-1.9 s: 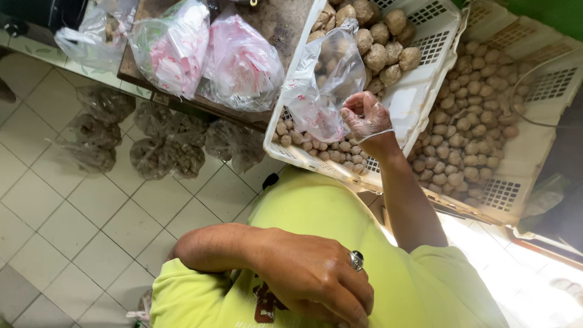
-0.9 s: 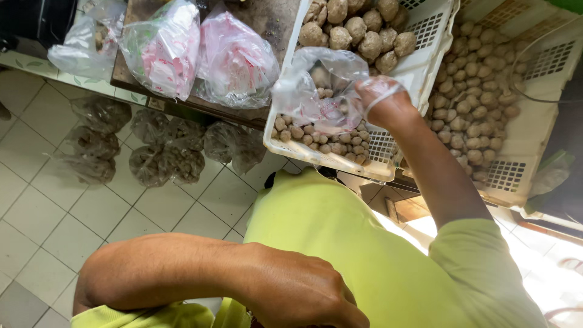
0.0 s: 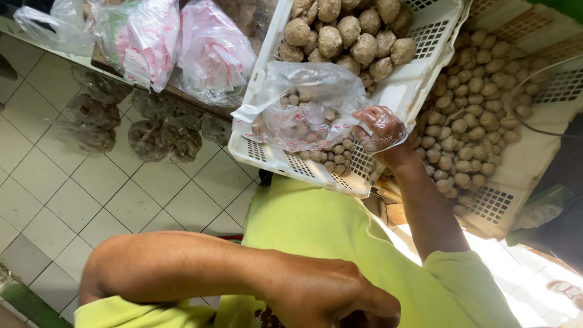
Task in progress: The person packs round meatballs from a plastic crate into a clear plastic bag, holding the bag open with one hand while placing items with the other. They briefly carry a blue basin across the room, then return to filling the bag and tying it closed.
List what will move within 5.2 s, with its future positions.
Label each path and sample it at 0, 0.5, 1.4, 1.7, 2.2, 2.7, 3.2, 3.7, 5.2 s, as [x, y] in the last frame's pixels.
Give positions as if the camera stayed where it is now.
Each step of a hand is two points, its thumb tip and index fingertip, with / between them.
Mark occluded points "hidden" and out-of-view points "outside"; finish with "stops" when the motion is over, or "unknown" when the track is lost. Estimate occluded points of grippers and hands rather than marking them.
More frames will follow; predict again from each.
clear plastic bag with red print: [305, 107] [304, 105] [316, 98] [315, 100] [317, 99] [326, 129] [329, 119] [322, 123] [334, 139]
left hand: outside outside outside outside [285, 225]/[291, 196] [276, 140]/[277, 131] [280, 111]/[283, 106] [296, 144]/[290, 133] [287, 138]/[303, 129]
right hand: [354, 129]/[355, 116] [355, 125]/[358, 114] [363, 116]/[367, 108] [364, 115]/[368, 107] [365, 131]/[368, 123] [382, 158]/[397, 151] [397, 129]/[382, 102] [351, 155]/[371, 124] [371, 184]/[379, 149]

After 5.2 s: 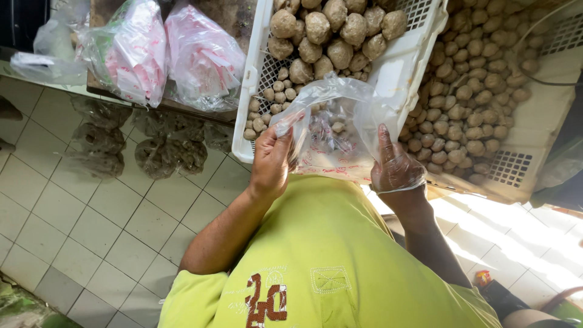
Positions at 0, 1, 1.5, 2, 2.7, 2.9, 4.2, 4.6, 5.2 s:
clear plastic bag with red print: [335, 123] [307, 86] [311, 86] [307, 90] [309, 88] [309, 83] [305, 85] [302, 89] [307, 86]
left hand: [288, 129]/[302, 118] [268, 98]/[279, 83] [276, 97]/[288, 84] [272, 99]/[285, 86] [278, 100]/[290, 86] [276, 96]/[289, 82] [269, 92]/[282, 79] [264, 95]/[279, 80] [270, 95]/[284, 81]
right hand: [380, 163]/[382, 126] [333, 129]/[330, 127] [344, 129]/[340, 105] [353, 138]/[344, 123] [362, 110]/[356, 99] [354, 130]/[349, 128] [365, 136]/[363, 134] [346, 107]/[346, 100] [368, 136]/[368, 131]

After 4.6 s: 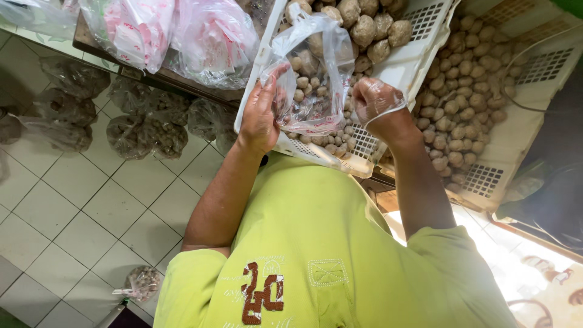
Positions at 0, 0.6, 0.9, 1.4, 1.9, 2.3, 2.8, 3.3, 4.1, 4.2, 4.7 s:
small round meatball: hidden hidden hidden hidden hidden hidden hidden hidden [369, 96] [358, 87] hidden
left hand: [272, 77]/[288, 65] [277, 79]/[292, 68] [281, 82]/[297, 72] [280, 81]/[296, 69] [276, 78]/[290, 67] [274, 70]/[289, 59] [271, 78]/[287, 66] [272, 80]/[286, 68] [268, 71]/[289, 59] [268, 75]/[288, 63] [261, 72]/[284, 57]
right hand: [345, 104]/[347, 97] [361, 135]/[362, 131] [352, 115]/[351, 110] [366, 136]/[361, 125] [343, 126]/[333, 114] [356, 124]/[351, 119] [329, 139]/[327, 136] [356, 142]/[349, 129] [354, 103]/[361, 94] [346, 95]/[351, 81] [348, 96]/[346, 92]

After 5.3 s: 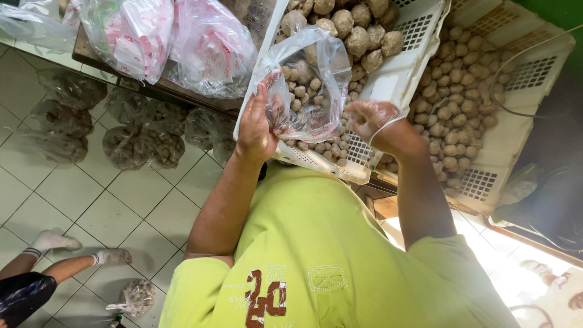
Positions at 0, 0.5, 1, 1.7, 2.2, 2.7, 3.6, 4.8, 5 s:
left hand: [259, 86]/[277, 73] [261, 84]/[282, 71] [265, 87]/[284, 75] [257, 86]/[277, 73] [258, 89]/[278, 74] [272, 86]/[293, 74] [262, 87]/[283, 75] [264, 90]/[285, 77] [267, 88]/[288, 77]
right hand: [350, 126]/[346, 115] [340, 105]/[339, 101] [345, 99]/[340, 83] [351, 115]/[348, 102] [346, 133]/[336, 127] [351, 128]/[351, 110] [348, 118]/[346, 113] [361, 128]/[361, 124] [363, 128]/[360, 118]

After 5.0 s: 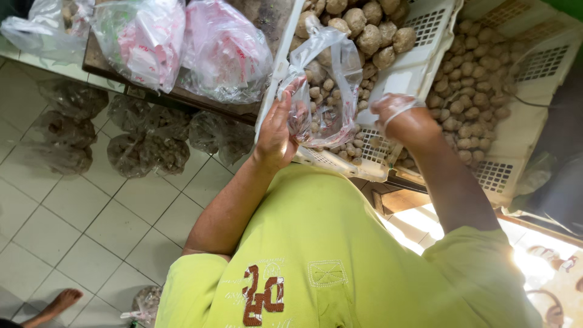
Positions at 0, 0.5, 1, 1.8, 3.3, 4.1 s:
right hand: [375, 125]/[371, 115] [364, 130]/[362, 132] [360, 102]/[360, 98] [365, 114]/[360, 98] [360, 145]/[358, 139] [357, 134]/[352, 122]

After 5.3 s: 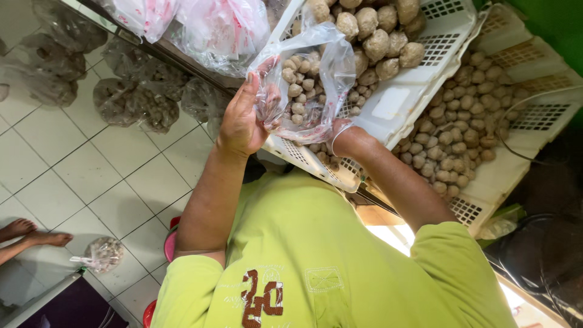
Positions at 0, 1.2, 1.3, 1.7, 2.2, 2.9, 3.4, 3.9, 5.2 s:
left hand: [249, 75]/[274, 60] [269, 74]/[295, 65] [266, 75]/[292, 67] [257, 75]/[286, 65] [250, 72]/[279, 60] [253, 74]/[282, 60] [255, 76]/[283, 64] [259, 75]/[286, 61] [252, 76]/[280, 61]
right hand: [334, 138]/[334, 132] [348, 102]/[367, 79] [347, 100]/[358, 91] [335, 135]/[339, 126] [346, 120]/[349, 99] [347, 144]/[344, 135] [361, 132]/[358, 123] [350, 149]/[346, 140] [363, 107]/[357, 93]

